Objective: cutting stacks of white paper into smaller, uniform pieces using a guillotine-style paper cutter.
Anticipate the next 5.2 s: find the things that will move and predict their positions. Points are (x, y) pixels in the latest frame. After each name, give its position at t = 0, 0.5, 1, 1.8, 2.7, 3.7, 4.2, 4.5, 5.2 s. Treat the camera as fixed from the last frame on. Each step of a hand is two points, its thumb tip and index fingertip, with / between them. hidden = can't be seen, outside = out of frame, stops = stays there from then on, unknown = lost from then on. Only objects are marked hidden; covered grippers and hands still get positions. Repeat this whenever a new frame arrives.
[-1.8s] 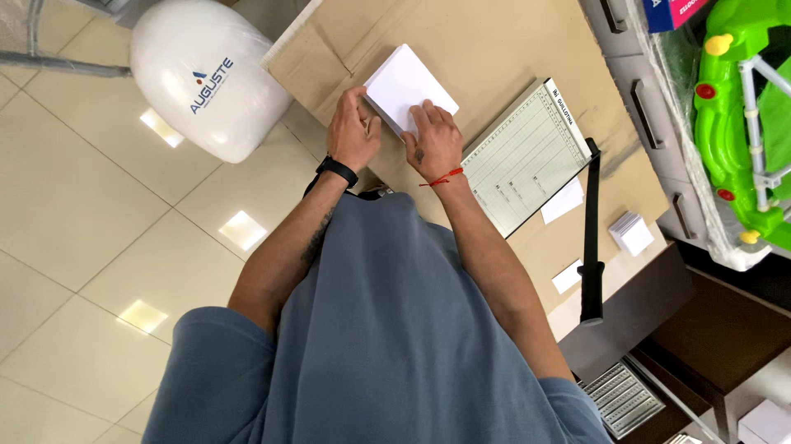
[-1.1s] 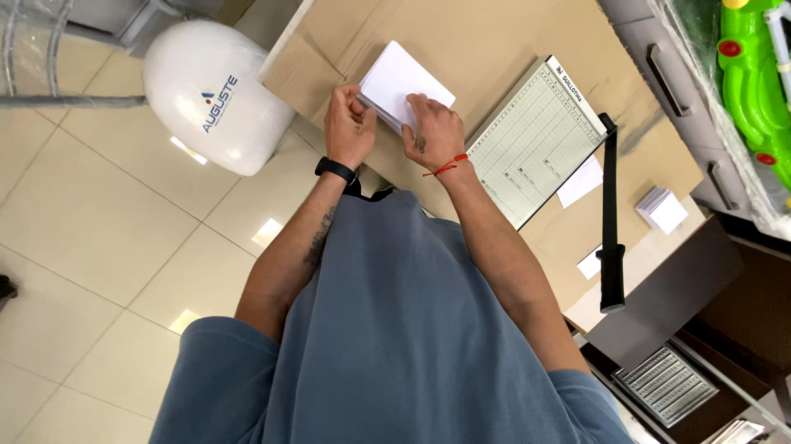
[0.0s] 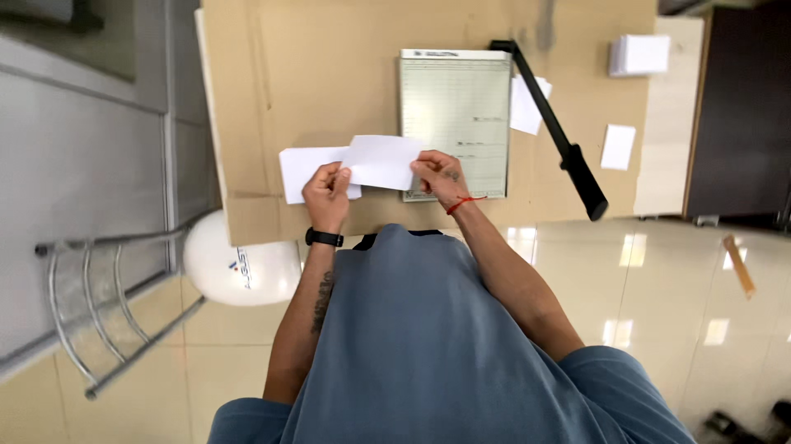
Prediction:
white paper sheets: (382, 162) (471, 166) (473, 165) (521, 122) (542, 73) stops
left hand: (343, 169)/(344, 164) (429, 163)/(437, 158) (430, 160)/(424, 176) (438, 177)/(443, 174) (501, 112)/(509, 89) stops
right hand: (413, 164)/(412, 157) (488, 170)/(485, 162) (491, 172)/(488, 170) (536, 134)/(534, 137) (554, 98)/(549, 104) (552, 103)/(550, 108) (552, 102)/(549, 108) (551, 102)/(548, 108) (624, 124)/(573, 176)

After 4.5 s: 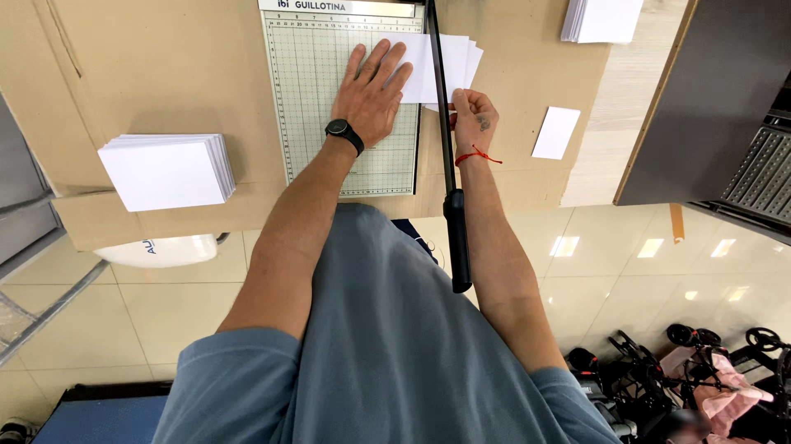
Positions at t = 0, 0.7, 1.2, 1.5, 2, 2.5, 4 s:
white paper sheets: (425, 69) (419, 70) (419, 65) (411, 65) (409, 84) (449, 101) (434, 85)
left hand: (399, 93)/(409, 65) (400, 95)/(408, 66) (404, 95)/(409, 63) (406, 93)/(411, 63) (406, 110)/(408, 84) (420, 169)/(429, 135) (288, 231)/(290, 213)
right hand: (458, 88)/(455, 94) (496, 176)/(442, 218) (427, 234)/(414, 240) (416, 223)/(420, 244) (443, 186)/(435, 203) (459, 128)/(457, 139) (230, 206)/(239, 206)

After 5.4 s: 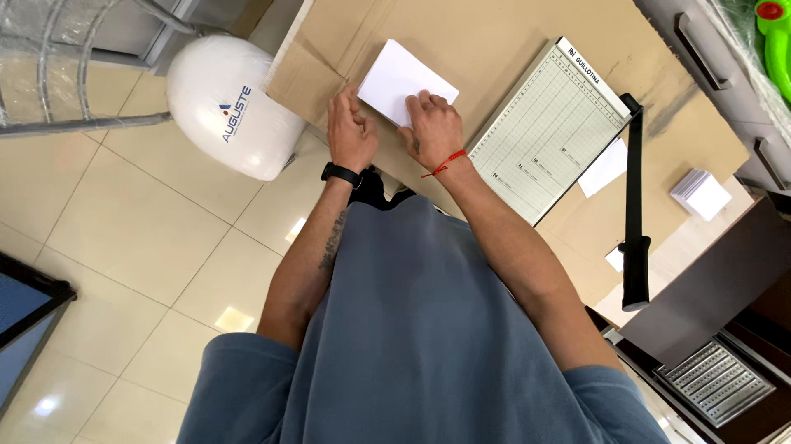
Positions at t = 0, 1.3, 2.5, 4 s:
left hand: (366, 119)/(356, 88) (373, 117)/(361, 90) (377, 109)/(366, 90) (381, 113)/(368, 91)
right hand: (401, 129)/(410, 102) (401, 112)/(415, 102) (398, 129)/(414, 88) (401, 126)/(419, 93)

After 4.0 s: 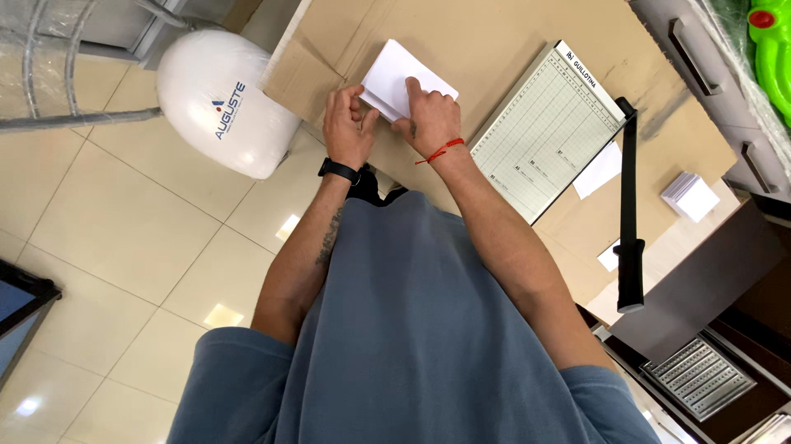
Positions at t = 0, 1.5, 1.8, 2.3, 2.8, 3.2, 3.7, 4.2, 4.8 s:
white paper sheets: (403, 81) (402, 86) (417, 92) (507, 147) (523, 183) (527, 181) (530, 186) (520, 184) (531, 186)
left hand: (376, 110)/(363, 89) (360, 89)/(361, 88) (373, 88)/(375, 85) (466, 138)/(467, 140) (495, 160)/(495, 166) (502, 163)/(509, 159) (519, 163)/(517, 165) (505, 156)/(496, 170) (510, 168)/(503, 174)
right hand: (395, 125)/(414, 91) (402, 127)/(410, 92) (449, 130)/(458, 125) (516, 184)/(520, 180) (554, 205)/(557, 198) (550, 197)/(547, 187) (551, 198)/(544, 192) (537, 201)/(533, 200) (546, 206)/(542, 206)

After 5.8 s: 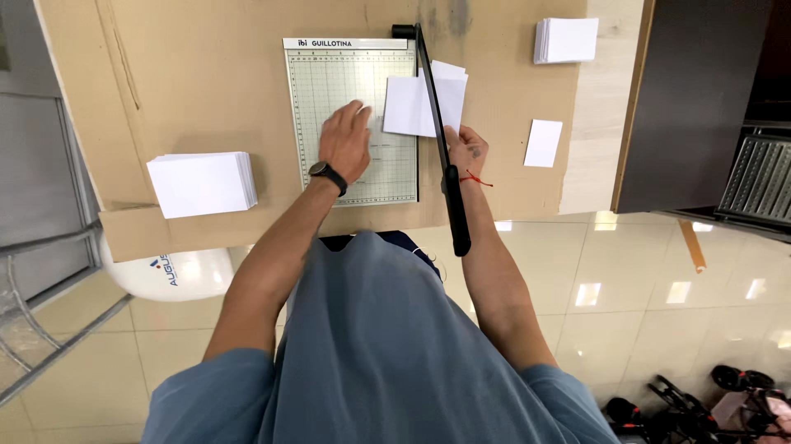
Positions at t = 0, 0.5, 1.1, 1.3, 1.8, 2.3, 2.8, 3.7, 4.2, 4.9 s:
white paper sheets: (421, 107) (425, 91) (425, 89) (425, 89) (421, 90) (420, 87) (414, 93) (429, 102) (435, 94) (435, 94)
left hand: (365, 127)/(370, 110) (404, 107)/(410, 78) (403, 105)/(409, 74) (402, 105)/(408, 74) (403, 105)/(410, 76) (406, 104)/(408, 74) (413, 106)/(416, 76) (421, 135)/(420, 101) (373, 198)/(367, 175) (253, 229)/(251, 222)
right hand: (444, 128)/(446, 127) (445, 105)/(444, 110) (445, 103)/(443, 110) (444, 102)/(440, 111) (476, 168)/(438, 214) (441, 211)/(425, 229) (423, 224)/(426, 240) (439, 120)/(437, 121) (443, 153)/(444, 155) (200, 215)/(191, 193)

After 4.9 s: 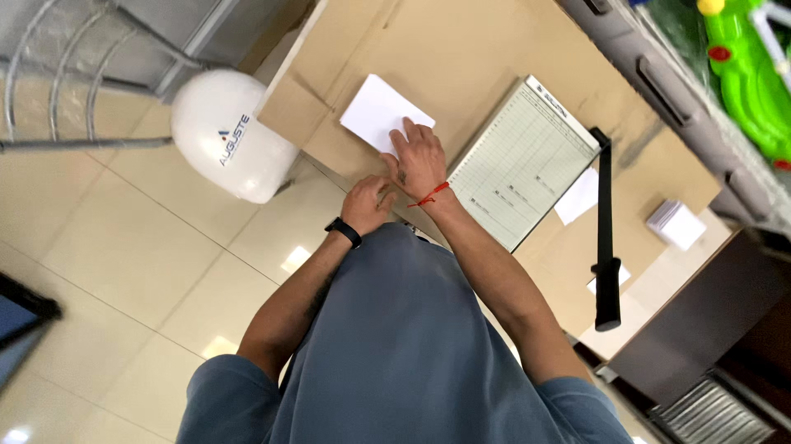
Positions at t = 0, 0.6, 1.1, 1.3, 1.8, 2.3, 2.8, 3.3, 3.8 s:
left hand: (397, 192)/(393, 183) (359, 152)/(355, 141) (366, 143)/(367, 141) (368, 142)/(373, 140) (369, 136)/(374, 137) (369, 135)/(374, 137) (369, 140)/(375, 135) (345, 141)/(333, 122) (345, 140)/(335, 115)
right hand: (383, 153)/(392, 133) (382, 156)/(388, 123) (384, 155)/(389, 120) (386, 155)/(389, 118) (387, 156)/(392, 116) (388, 153)/(392, 117) (384, 147)/(387, 111) (376, 151)/(387, 102) (380, 153)/(387, 102)

